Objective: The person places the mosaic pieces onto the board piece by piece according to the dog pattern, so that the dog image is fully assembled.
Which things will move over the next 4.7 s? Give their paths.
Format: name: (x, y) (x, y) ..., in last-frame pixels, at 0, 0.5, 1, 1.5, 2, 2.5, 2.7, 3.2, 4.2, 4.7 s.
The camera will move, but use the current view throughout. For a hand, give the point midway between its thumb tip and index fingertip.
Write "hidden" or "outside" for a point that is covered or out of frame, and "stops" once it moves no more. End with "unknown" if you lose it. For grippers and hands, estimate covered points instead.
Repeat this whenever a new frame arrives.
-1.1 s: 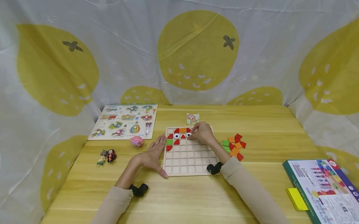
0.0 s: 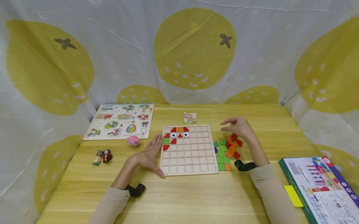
red quarter-circle tile: (235, 135) (235, 135) (230, 133) (228, 132) (225, 131) (212, 130) (195, 133) (192, 134) stops
right hand: (217, 127) (234, 133) (224, 131) (226, 133) (223, 132) (208, 132) (192, 135) (189, 135) (219, 142) (219, 139)

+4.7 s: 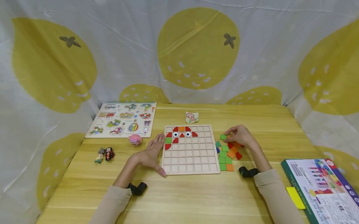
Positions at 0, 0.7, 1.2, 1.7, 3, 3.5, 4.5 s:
green square tile: (223, 137) (195, 139) stops
red quarter-circle tile: hidden hidden hidden hidden (238, 134) (201, 142) (196, 145)
right hand: (221, 138) (193, 140) (192, 140) (223, 136) (236, 135) (199, 143) (194, 146)

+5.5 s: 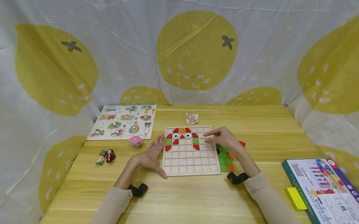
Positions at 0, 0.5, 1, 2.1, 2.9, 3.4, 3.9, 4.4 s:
red quarter-circle tile: (242, 144) (242, 143) (235, 138) (231, 135) (229, 135) (230, 133) (223, 130) (189, 141)
orange square tile: (231, 139) (231, 139) (228, 137) (225, 135) (223, 137) stops
right hand: (203, 139) (238, 143) (233, 141) (226, 135) (225, 135) (226, 134) (217, 132) (184, 142)

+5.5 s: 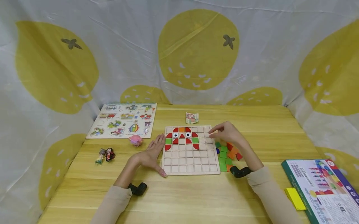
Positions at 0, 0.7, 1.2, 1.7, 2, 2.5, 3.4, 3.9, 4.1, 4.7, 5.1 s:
red quarter-circle tile: (229, 146) (230, 145) (229, 145) (225, 141) (191, 144) (176, 146) stops
red quarter-circle tile: (239, 156) (239, 156) (239, 156) (239, 156) (239, 156) (239, 156) (239, 156) (239, 156) (240, 156) (240, 148) (238, 145)
right hand: (206, 136) (224, 147) (226, 147) (221, 144) (188, 146) (173, 148) (193, 139) (233, 151) (237, 153) (237, 147) (238, 146)

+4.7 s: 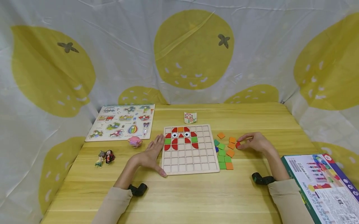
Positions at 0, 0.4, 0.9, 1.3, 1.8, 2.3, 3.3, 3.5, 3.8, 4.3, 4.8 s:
red quarter-circle tile: (238, 145) (236, 142) (239, 141) (240, 141) (215, 139) (188, 145) stops
orange square tile: (231, 146) (231, 146) (231, 146) (231, 146) (231, 146) (231, 146) (231, 146) (231, 146) (230, 143) (214, 140) (183, 145)
right hand: (235, 144) (237, 143) (234, 141) (237, 144) (211, 141) (184, 146) (220, 140) (228, 142) (228, 146) (211, 143) (179, 146)

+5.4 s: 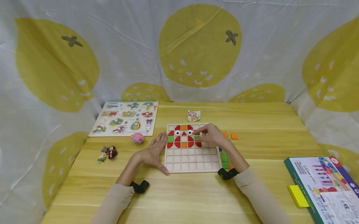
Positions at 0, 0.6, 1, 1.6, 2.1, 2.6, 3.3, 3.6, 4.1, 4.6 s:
green square tile: (225, 145) (225, 145) (226, 142) (205, 144) (185, 150) stops
green square tile: (225, 152) (225, 152) (225, 152) (225, 152) (225, 152) (225, 152) (225, 152) (225, 151) (228, 141) (198, 153)
right hand: (191, 139) (224, 145) (225, 143) (203, 145) (183, 152) (180, 153) (219, 143) (222, 149) (226, 143) (198, 154)

